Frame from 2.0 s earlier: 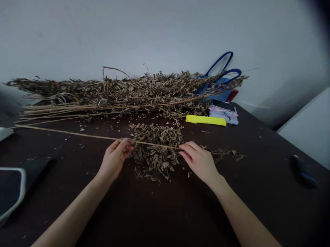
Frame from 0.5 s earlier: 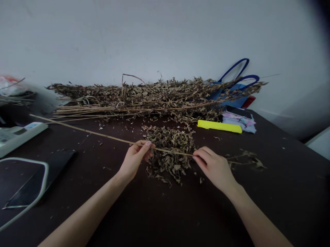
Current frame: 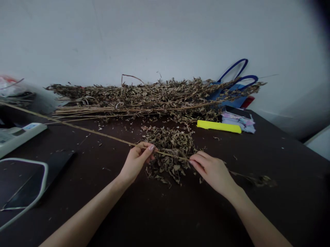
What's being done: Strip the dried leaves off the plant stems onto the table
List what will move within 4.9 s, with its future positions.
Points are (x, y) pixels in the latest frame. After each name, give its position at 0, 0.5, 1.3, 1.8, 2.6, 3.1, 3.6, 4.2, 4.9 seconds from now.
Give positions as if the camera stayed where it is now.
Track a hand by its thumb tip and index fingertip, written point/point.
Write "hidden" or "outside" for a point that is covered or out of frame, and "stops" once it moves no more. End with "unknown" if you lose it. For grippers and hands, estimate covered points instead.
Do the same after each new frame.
left hand: (154, 148)/(156, 150) (151, 145)/(154, 150) (157, 153)/(156, 152) stops
right hand: (193, 161)/(190, 162) (195, 158)/(194, 160) (195, 158)/(198, 161) (195, 158)/(196, 161) (194, 161)/(192, 162) (195, 162)/(194, 167) (193, 162)/(193, 167) (192, 164)/(192, 170) (190, 164)/(189, 167)

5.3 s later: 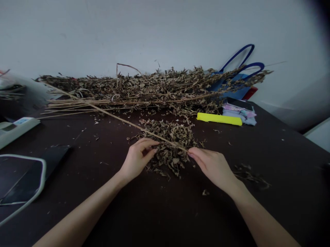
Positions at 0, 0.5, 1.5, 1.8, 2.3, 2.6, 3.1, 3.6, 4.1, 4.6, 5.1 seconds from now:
long dried plant stem: (150, 132) (148, 140) (146, 155) (146, 154) (149, 141) (147, 143) (143, 145) (134, 135) (129, 131) stops
left hand: (156, 150)/(159, 145) (159, 151)/(159, 147) (169, 158)/(163, 153) (168, 159)/(163, 152) (166, 159)/(164, 152) (162, 155)/(161, 145) (158, 148)/(158, 149) (143, 135)/(144, 138) (136, 129)/(137, 134) (131, 127)/(132, 131) (132, 128)/(134, 131)
right hand: (192, 155)/(190, 157) (191, 156)/(188, 157) (185, 162)/(184, 163) (186, 162)/(185, 163) (189, 159)/(186, 161) (188, 160)/(185, 160) (198, 164)/(190, 161) (196, 179)/(200, 184) (236, 146)/(236, 149) (220, 154)/(219, 156) (211, 139)/(201, 138)

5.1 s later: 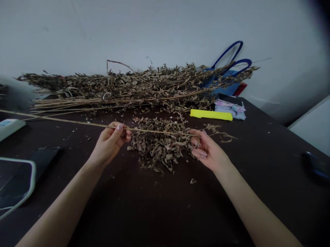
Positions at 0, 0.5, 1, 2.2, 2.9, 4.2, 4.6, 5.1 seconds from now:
long dried plant stem: (118, 128) (124, 138) (127, 139) (128, 141) (127, 140) (129, 137) (130, 139) (130, 141)
left hand: (123, 126)/(125, 129) (145, 141)/(144, 139) (148, 143)/(147, 144) (151, 150)/(153, 151) (150, 150)/(151, 149) (149, 148)/(153, 148) (154, 151)/(153, 144) (148, 143)/(147, 145)
right hand: (201, 133)/(192, 133) (181, 146)/(177, 146) (179, 148)/(174, 150) (178, 150)/(176, 151) (179, 150)/(177, 151) (181, 149)/(179, 150) (182, 148)/(179, 149) (180, 151)/(175, 152)

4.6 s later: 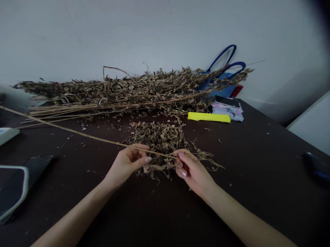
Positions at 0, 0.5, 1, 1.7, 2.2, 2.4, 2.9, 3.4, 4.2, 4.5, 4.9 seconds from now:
left hand: (150, 158)/(149, 150) (144, 149)/(143, 152) (144, 149)/(143, 152) (140, 146)/(139, 150) (139, 145)/(139, 148) (139, 145)/(138, 148) (140, 145)/(140, 148) (139, 145)/(139, 149) (140, 147)/(142, 151) (139, 146)/(141, 150) (136, 144)/(137, 149)
right hand: (179, 154)/(176, 155) (176, 157)/(172, 158) (175, 160)/(173, 159) (176, 158)/(171, 156) (176, 161)/(171, 162) (184, 161)/(175, 153) (183, 158)/(173, 152) (183, 160)/(175, 153) (182, 159)/(176, 160) (180, 157)/(174, 155) (184, 153)/(177, 146)

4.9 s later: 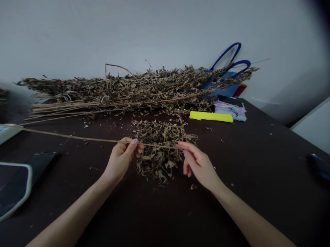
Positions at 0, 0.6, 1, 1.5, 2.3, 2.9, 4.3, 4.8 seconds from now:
left hand: (138, 142)/(139, 146) (137, 141)/(138, 146) (137, 141)/(138, 145) (134, 138)/(134, 143) (133, 138)/(133, 142) (133, 138)/(134, 143) (139, 143)/(139, 148) (134, 139)/(134, 144)
right hand: (186, 152)/(179, 144) (200, 143)/(192, 142) (189, 151)/(182, 147) (191, 149)/(184, 147) (200, 147)/(192, 149) (199, 141)/(195, 139) (196, 143)/(193, 145) (200, 137)/(191, 140)

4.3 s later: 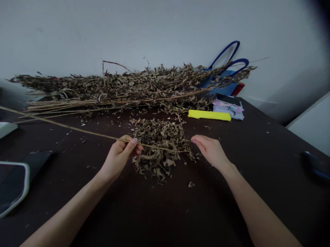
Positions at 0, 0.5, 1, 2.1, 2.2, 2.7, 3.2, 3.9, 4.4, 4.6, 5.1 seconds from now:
long dried plant stem: (119, 139) (116, 137) (120, 141) (126, 151) stops
left hand: (137, 141)/(137, 146) (132, 137)/(132, 142) (139, 143)/(138, 146) (151, 155)/(152, 157) (152, 155)/(153, 157) (152, 154)/(152, 156) (152, 154)/(153, 156) (152, 153)/(154, 158) (152, 154)/(154, 158) (152, 154)/(153, 157) (153, 155)/(151, 155)
right hand: (194, 141)/(191, 143) (198, 135)/(189, 138) (192, 148)/(184, 153) (172, 161)/(168, 160) (171, 161)/(168, 163) (171, 160)/(165, 167) (177, 154)/(167, 166) (172, 160)/(167, 161) (173, 159)/(168, 164) (174, 157)/(168, 164) (169, 163)/(167, 164)

